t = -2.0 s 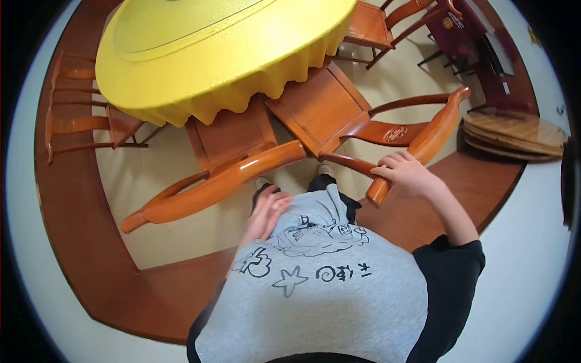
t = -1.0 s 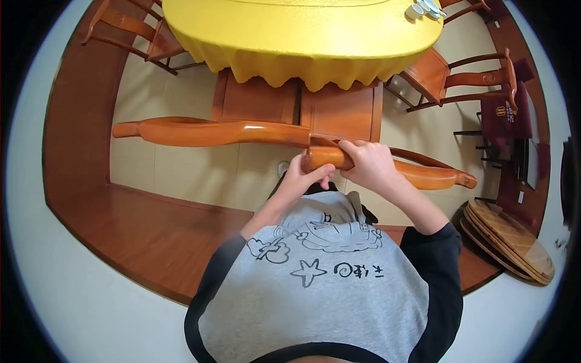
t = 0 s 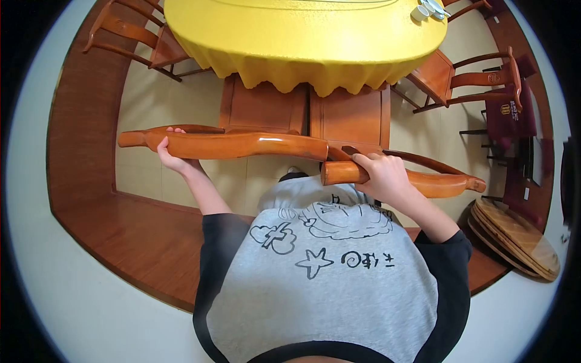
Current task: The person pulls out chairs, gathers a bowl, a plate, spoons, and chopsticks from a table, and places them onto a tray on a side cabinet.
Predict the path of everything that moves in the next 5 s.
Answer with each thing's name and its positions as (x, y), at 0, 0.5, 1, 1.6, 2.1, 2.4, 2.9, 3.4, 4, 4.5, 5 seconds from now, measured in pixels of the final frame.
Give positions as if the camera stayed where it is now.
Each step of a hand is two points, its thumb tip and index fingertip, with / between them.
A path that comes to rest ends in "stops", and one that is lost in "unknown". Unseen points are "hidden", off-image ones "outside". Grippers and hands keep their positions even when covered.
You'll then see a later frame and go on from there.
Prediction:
wooden dining chair: (356, 141) (358, 146) (363, 139) (370, 150) (359, 137) (361, 141) (360, 147) (350, 148) (349, 151) (350, 151) (344, 152)
wooden dining chair: (247, 125) (248, 139) (249, 138) (251, 148) (251, 133) (249, 133) (245, 150) (239, 147) (241, 154) stops
left hand: (165, 140)/(169, 129) (160, 153)/(166, 139) (159, 156)/(163, 142) (149, 172)/(155, 160) (160, 145)/(136, 156) (323, 174)/(309, 141) (319, 194)/(296, 170) (309, 204)/(301, 155) (190, 156)/(178, 173) (192, 156)/(181, 177) (187, 175)/(178, 168)
right hand: (363, 179)/(359, 162) (361, 178)/(359, 165) (358, 177)/(354, 156) (343, 187)/(342, 173) (343, 170)/(345, 154) (341, 175)/(343, 157) (349, 195)/(336, 164) (358, 191)/(346, 161) (379, 201)/(370, 173) (381, 200)/(368, 167) (378, 199)/(368, 168)

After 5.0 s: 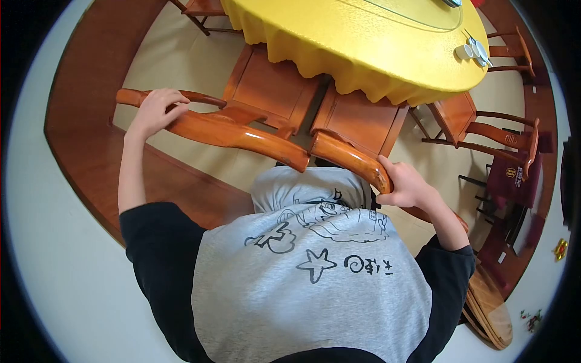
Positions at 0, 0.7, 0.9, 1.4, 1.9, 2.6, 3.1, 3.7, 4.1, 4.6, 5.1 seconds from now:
wooden dining chair: (360, 141) (360, 141) (359, 139) (359, 143) (357, 145) (362, 156) (358, 165) (360, 162) (364, 157) (366, 153) (363, 147)
wooden dining chair: (250, 111) (250, 114) (247, 115) (252, 113) (261, 107) (261, 107) (261, 107) (261, 107) (257, 106) (259, 105) (261, 104)
left hand: (189, 110)/(181, 103) (217, 141)/(208, 115) (215, 142)/(206, 116) (219, 140)/(211, 114) (243, 147)/(254, 105) (313, 169)/(330, 133) (294, 181)/(310, 162) (276, 164)/(278, 107) (248, 149)/(244, 111) (216, 131)/(219, 98) (217, 125)/(217, 92)
right hand: (380, 199)/(378, 165) (378, 203)/(379, 171) (382, 199)/(379, 169) (379, 201)/(377, 167) (380, 188)/(376, 151) (438, 216)/(435, 192) (429, 222)/(424, 201) (420, 224)/(421, 199) (303, 172)/(308, 135) (310, 163)/(329, 151) (316, 156)/(332, 142)

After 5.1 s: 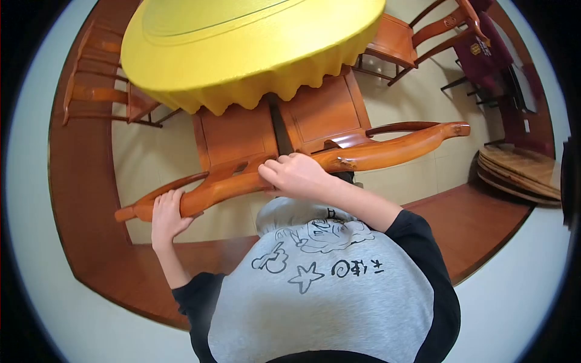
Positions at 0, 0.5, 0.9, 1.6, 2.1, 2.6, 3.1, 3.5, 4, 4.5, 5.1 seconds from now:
wooden dining chair: (336, 136) (336, 138) (363, 123) stops
wooden dining chair: (231, 165) (244, 157) (244, 157) (244, 157) (244, 157) (244, 157) (244, 157) (244, 157) (244, 157) hidden hidden
left hand: (198, 214)/(182, 193) (199, 215)/(178, 179) (308, 171)/(300, 150) (487, 105)/(483, 83) (494, 41)/(490, 28) (479, 16)/(475, 10) outside outside outside outside outside
right hand: (272, 192)/(274, 175) (262, 192)/(257, 170) (398, 182)/(399, 153) (494, 128)/(493, 117) (506, 68)/(506, 64) (493, 23)/(492, 19) outside outside outside outside outside

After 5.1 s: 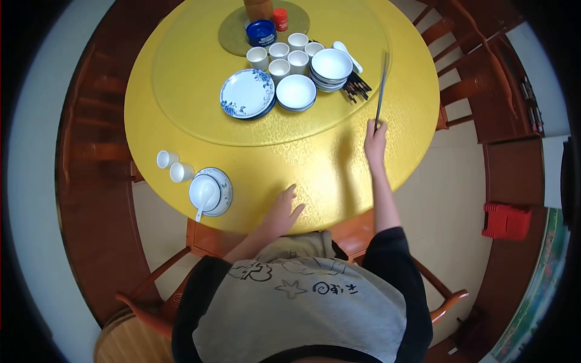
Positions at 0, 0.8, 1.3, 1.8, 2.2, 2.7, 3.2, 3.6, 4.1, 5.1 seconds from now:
pair of black chopsticks: (381, 91) (364, 99) stops
white ceramic spoon: (202, 205) (205, 213) (203, 207) (203, 199) (273, 159) (372, 58) (360, 57) (352, 55) (355, 58) (351, 55)
white bowl with blue rim: (205, 191) (205, 191) (205, 191) (205, 191) (205, 191) (206, 197) (204, 204) (207, 202) (246, 150) (296, 101)
left hand: (302, 207)/(294, 188) (200, 225)/(198, 227) (191, 207)/(185, 212) (196, 216)/(200, 217) (261, 196)/(257, 192) (197, 206)/(193, 212) (200, 212)/(204, 219) (201, 210)/(206, 213) (231, 158)/(236, 165) (284, 109)/(286, 121)
right hand: (372, 121)/(373, 123) (365, 95)/(368, 89) (330, 135)/(340, 124) (223, 217)/(225, 212) (262, 179)/(267, 183) (370, 69)/(372, 72) (363, 66)/(364, 66) (356, 61)/(356, 62) (360, 65)/(362, 65) (318, 106)/(323, 119)

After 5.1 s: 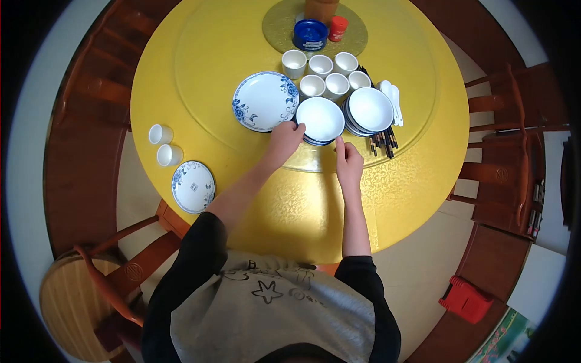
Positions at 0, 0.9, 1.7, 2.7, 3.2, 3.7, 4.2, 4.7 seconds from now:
blue floral plate: (193, 187) (197, 185) (246, 102) (275, 102) (273, 89) stops
small white cup: (160, 135) (160, 135) (160, 135) (160, 135) (164, 122) (170, 84) (273, 43) (276, 49)
small white cup: (169, 155) (169, 155) (169, 155) (169, 155) (167, 143) (175, 149) (266, 177) (304, 177)
left hand: (303, 125)/(299, 138) (171, 186)/(164, 189) (207, 100)/(203, 102) (229, 93)/(226, 89) (167, 130)/(160, 112) (174, 92)/(167, 71) (271, 52)/(275, 32) (275, 58)/(282, 39)
right hand: (340, 139)/(339, 153) (241, 186)/(245, 187) (256, 122)/(263, 129) (275, 124)/(285, 130) (163, 163)/(163, 136) (166, 160)/(172, 136) (246, 178)/(278, 166) (288, 173)/(322, 170)

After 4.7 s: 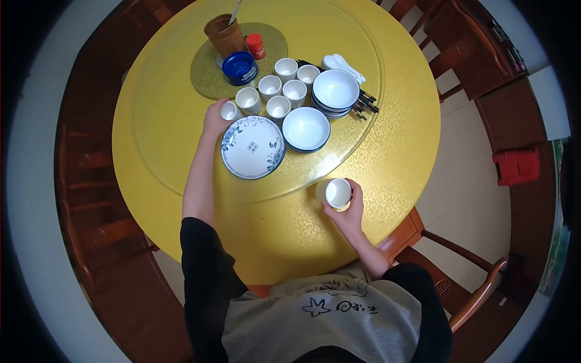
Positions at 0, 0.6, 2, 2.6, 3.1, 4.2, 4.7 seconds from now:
small white cup: (336, 193) (338, 178) (344, 162) (348, 131) (215, 165) (201, 134) (163, 142)
round glass turntable: (254, 95) (254, 95) (252, 90) (250, 89) (247, 95) (248, 89) (244, 85)
left hand: (236, 120)/(227, 100) (234, 124)/(230, 97) (221, 182)/(209, 166) (220, 182)/(207, 166) (220, 182)/(206, 167) (211, 191)/(215, 168) (203, 188)/(214, 167)
right hand: (325, 203)/(347, 181) (330, 188)/(348, 166) (330, 169)/(356, 154) (335, 137)/(360, 124) (207, 180)/(231, 145) (205, 142)/(213, 127) (156, 174)/(162, 168)

